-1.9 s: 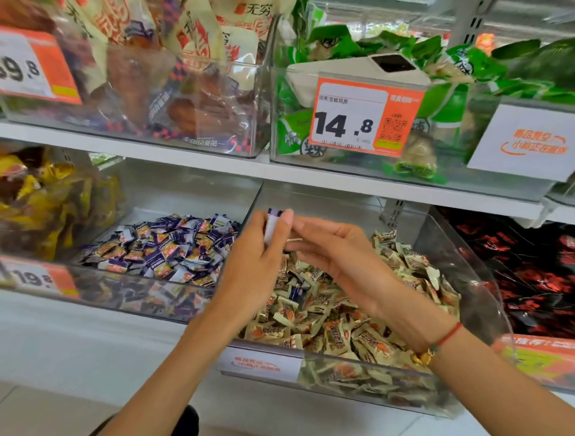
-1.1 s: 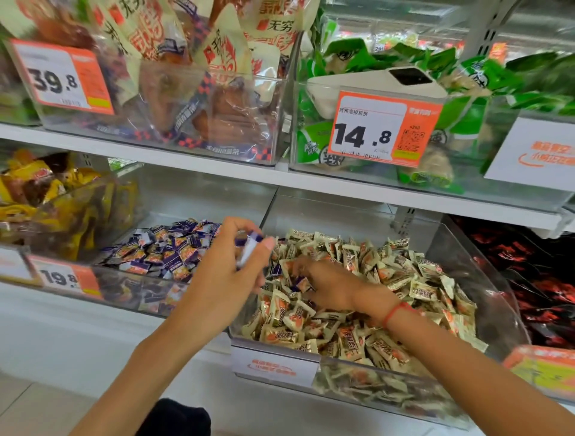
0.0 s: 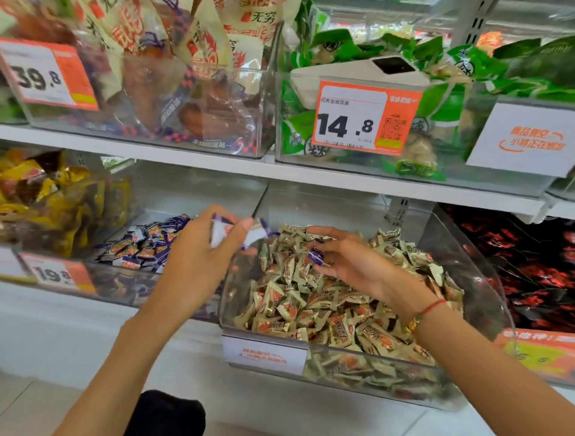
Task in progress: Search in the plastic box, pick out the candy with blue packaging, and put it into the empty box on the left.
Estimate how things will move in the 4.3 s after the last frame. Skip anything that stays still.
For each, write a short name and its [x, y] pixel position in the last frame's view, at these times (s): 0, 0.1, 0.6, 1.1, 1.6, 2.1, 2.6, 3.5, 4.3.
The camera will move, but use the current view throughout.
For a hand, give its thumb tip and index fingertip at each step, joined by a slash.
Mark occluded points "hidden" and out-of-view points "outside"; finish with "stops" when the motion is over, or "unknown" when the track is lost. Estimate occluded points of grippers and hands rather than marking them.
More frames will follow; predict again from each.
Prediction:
bunch of blue-and-white wrapped candies: [235, 232] [206, 234] [208, 260] [204, 232] [198, 249] [198, 248] [200, 248] [205, 250] [192, 246]
blue-and-white wrapped candy: hidden hidden hidden hidden [288, 277] [302, 266] [320, 250] [291, 234] [295, 229]
left hand: [253, 215]/[248, 226] [216, 220]/[220, 224] [210, 241]/[215, 243] [211, 219]/[214, 216] [210, 238]/[211, 231] [208, 237]/[208, 233] [210, 235]/[211, 231] [213, 238]/[216, 231] [203, 234]/[204, 225]
right hand: [315, 246]/[302, 231] [307, 240]/[293, 234] [289, 278]/[297, 264] [288, 275]/[285, 273] [294, 271]/[274, 268] [274, 274]/[277, 265] [306, 236]/[297, 232] [263, 249]/[264, 244] [289, 220]/[284, 226]

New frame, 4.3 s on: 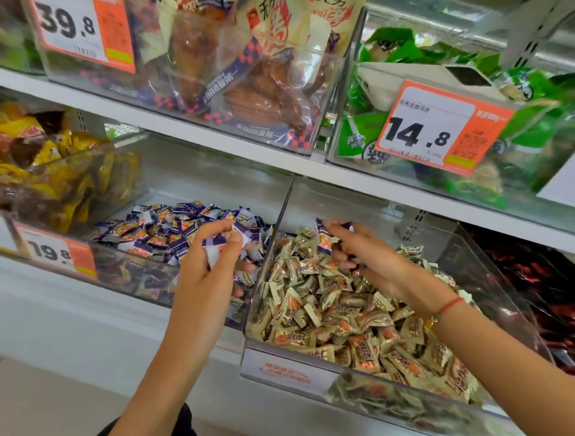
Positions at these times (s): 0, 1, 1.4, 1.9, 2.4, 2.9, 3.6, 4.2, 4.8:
blue-and-white wrapped candy: hidden hidden hidden [327, 268] [251, 222] [216, 231] hidden hidden hidden
blue-and-white wrapped candy: hidden hidden hidden [289, 270] [299, 249] [309, 228] hidden hidden hidden
left hand: [237, 233]/[240, 223] [246, 243]/[245, 222] [246, 240]/[245, 220] [254, 223]/[259, 203] [260, 219]/[261, 215] [228, 228]/[234, 214] [269, 233]/[271, 209] [277, 239]/[279, 223] [337, 261]/[348, 236]
right hand: [321, 226]/[313, 231] [314, 230]/[305, 224] [298, 253]/[295, 247] [333, 257]/[333, 253] [293, 251]/[284, 247] [317, 233]/[313, 248] [334, 288]/[318, 261] [342, 249]/[333, 232] [387, 284]/[366, 272]

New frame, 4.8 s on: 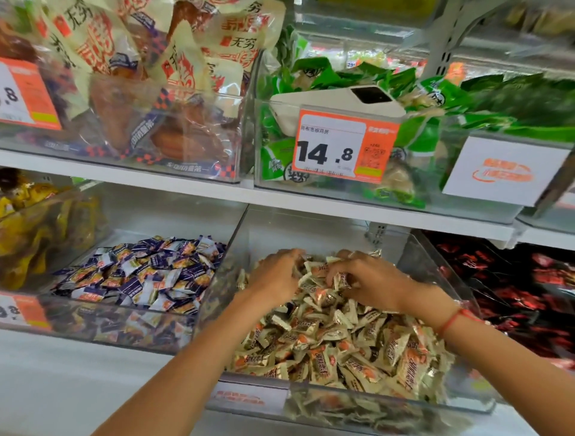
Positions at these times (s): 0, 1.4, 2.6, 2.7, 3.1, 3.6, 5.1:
blue-and-white wrapped candy: hidden [225, 339] [231, 340] [236, 329] [254, 282] [215, 268] hidden
left hand: [295, 275]/[305, 249] [222, 277]/[223, 254] [193, 265]/[195, 254] [199, 268]/[201, 257] [185, 266]/[180, 247] [206, 257]/[205, 241] [220, 289]/[228, 251]
right hand: [344, 291]/[323, 281] [255, 299]/[257, 279] [236, 352]/[230, 328] [236, 334]/[233, 323] [257, 288]/[252, 283] [214, 283]/[206, 252] [285, 304]/[273, 275]

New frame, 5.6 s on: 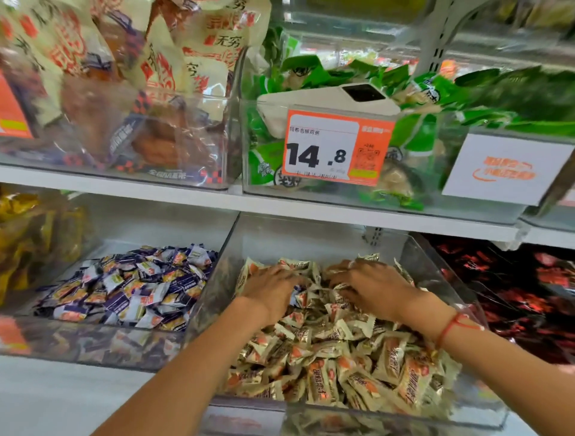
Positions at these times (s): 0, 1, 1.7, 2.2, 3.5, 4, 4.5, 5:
bunch of blue-and-white wrapped candies: [296, 296] [279, 265] [268, 264] [266, 259] [255, 269] [254, 265] [260, 270] [262, 268]
blue-and-white wrapped candy: hidden hidden hidden hidden hidden [304, 293] [289, 270] hidden
left hand: [287, 292]/[305, 272] [284, 268]/[276, 260] [272, 265]/[268, 256] [272, 260]/[268, 258] [269, 262]/[270, 261] [270, 255]/[268, 253] [275, 257]/[275, 263] [280, 255]/[279, 276]
right hand: [337, 288]/[323, 274] [331, 288]/[301, 271] [333, 302]/[321, 299] [295, 276]/[288, 273] [289, 283]/[304, 292] [288, 282]/[284, 283] [286, 277]/[284, 269] [293, 288]/[273, 264]

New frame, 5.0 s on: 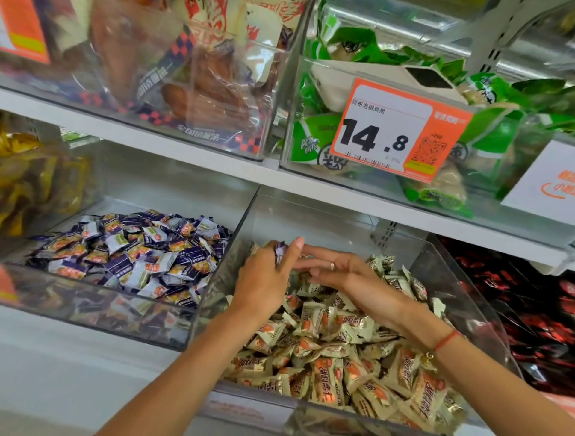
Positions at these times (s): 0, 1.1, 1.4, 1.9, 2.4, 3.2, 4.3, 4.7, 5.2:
bunch of blue-and-white wrapped candies: [280, 252] [287, 271] [288, 269] [288, 268] [288, 268] [286, 266] [284, 247] stops
left hand: [305, 241]/[294, 263] [307, 262]/[295, 256] [308, 261]/[297, 254] [307, 257]/[294, 249] [309, 261]/[294, 257] [310, 255]/[296, 253] [303, 240]/[293, 243] stops
right hand: [310, 278]/[292, 249] [347, 313]/[330, 308] [323, 289]/[310, 274] [328, 285]/[308, 278] [341, 293]/[323, 288] [320, 284]/[315, 271] [320, 277]/[302, 273] [301, 259]/[297, 237] [295, 287]/[287, 270]

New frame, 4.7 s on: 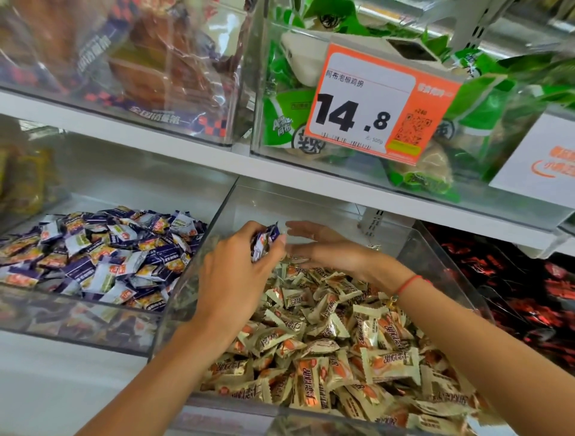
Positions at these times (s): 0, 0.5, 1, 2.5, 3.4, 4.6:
bunch of blue-and-white wrapped candies: [264, 242] [265, 244] [263, 247] [278, 252] [292, 239] [268, 232]
blue-and-white wrapped candy: hidden hidden [279, 300] [306, 240] hidden hidden
left hand: [286, 234]/[275, 233] [286, 236]/[274, 232] [283, 243]/[272, 236] [306, 246]/[291, 241] [317, 238]/[307, 225] [293, 227]/[276, 211]
right hand: [283, 253]/[279, 230] [279, 282]/[270, 265] [283, 304]/[271, 290] [310, 244]/[306, 237] [273, 277]/[284, 282] [289, 257]/[294, 249]

